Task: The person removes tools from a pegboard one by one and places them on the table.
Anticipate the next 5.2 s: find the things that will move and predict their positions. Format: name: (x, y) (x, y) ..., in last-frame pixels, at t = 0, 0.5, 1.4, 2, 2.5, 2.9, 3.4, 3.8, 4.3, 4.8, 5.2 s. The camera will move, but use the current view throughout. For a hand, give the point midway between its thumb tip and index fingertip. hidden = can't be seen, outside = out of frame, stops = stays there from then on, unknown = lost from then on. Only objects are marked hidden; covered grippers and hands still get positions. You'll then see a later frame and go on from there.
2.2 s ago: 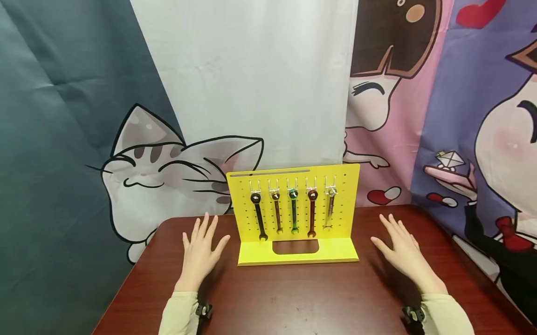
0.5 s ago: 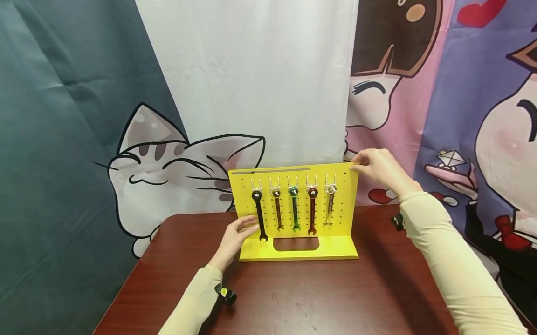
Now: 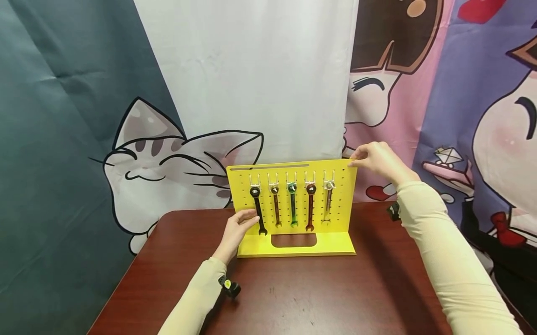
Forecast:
black wrench: (259, 210) (259, 211) (260, 216) (239, 221) (214, 228) (219, 238) (223, 251) (226, 257) stops
left hand: (257, 215) (259, 207) (259, 205) (238, 204) (214, 210) (221, 222) (226, 234) (229, 240) (227, 243) stops

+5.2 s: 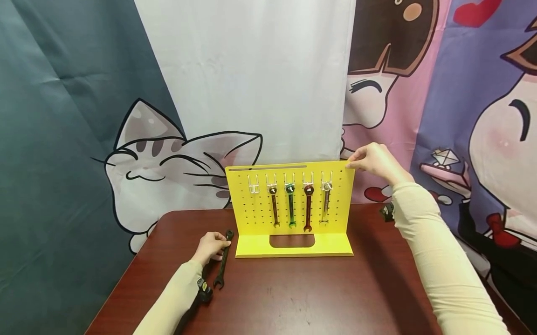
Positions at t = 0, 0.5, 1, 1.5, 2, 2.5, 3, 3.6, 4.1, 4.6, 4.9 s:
left hand: (227, 244) (228, 245) (228, 245) (228, 245) (227, 245) (226, 243) (229, 229) (248, 216) (260, 212) (271, 206) (274, 203)

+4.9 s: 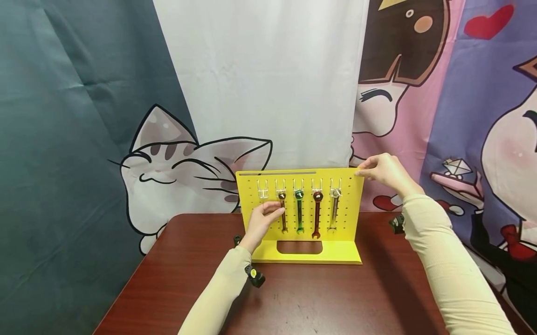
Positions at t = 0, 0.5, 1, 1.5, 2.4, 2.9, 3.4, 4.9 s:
gold wrench: (284, 213) (284, 215) (283, 216) (283, 218) (258, 219) (245, 219) (230, 222) (222, 247)
left hand: (283, 207) (284, 208) (284, 209) (285, 210) (260, 211) (245, 212) (231, 213) (224, 236)

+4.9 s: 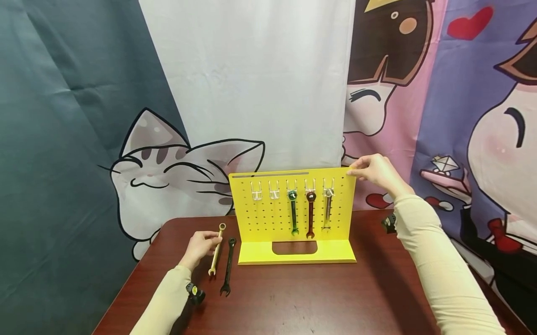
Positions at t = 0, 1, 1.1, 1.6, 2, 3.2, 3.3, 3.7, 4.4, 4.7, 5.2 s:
left hand: (219, 239) (220, 248) (221, 248) (223, 248) (223, 249) (219, 236) (220, 235) (229, 232) (243, 228) (251, 222) (264, 215)

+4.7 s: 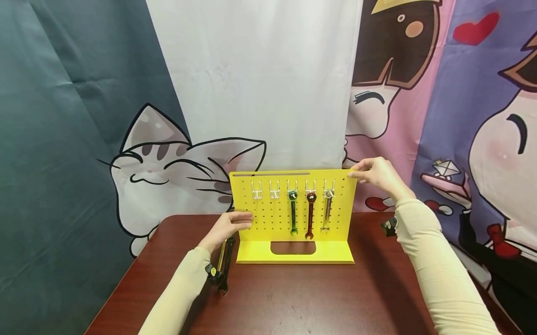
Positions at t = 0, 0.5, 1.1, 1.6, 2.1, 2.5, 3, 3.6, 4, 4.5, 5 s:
green wrench: (294, 213) (294, 213) (294, 213) (294, 213) (294, 214) (293, 216) (293, 217) (291, 219) (292, 220) (281, 220) (261, 216)
left hand: (251, 221) (264, 215) (279, 215) (289, 213) (294, 212) (294, 211) (294, 211) (292, 213) (293, 214) (282, 213) (260, 210)

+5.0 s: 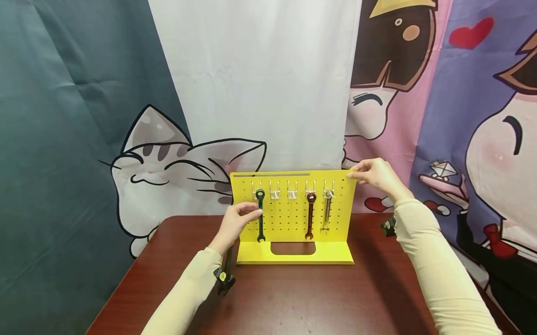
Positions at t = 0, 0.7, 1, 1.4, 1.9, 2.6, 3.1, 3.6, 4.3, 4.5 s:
green wrench: (261, 216) (234, 218) (222, 223) (213, 232) (212, 241) (211, 252) (214, 256) stops
left hand: (260, 210) (234, 211) (222, 213) (213, 221) (211, 231) (211, 242) (214, 248) stops

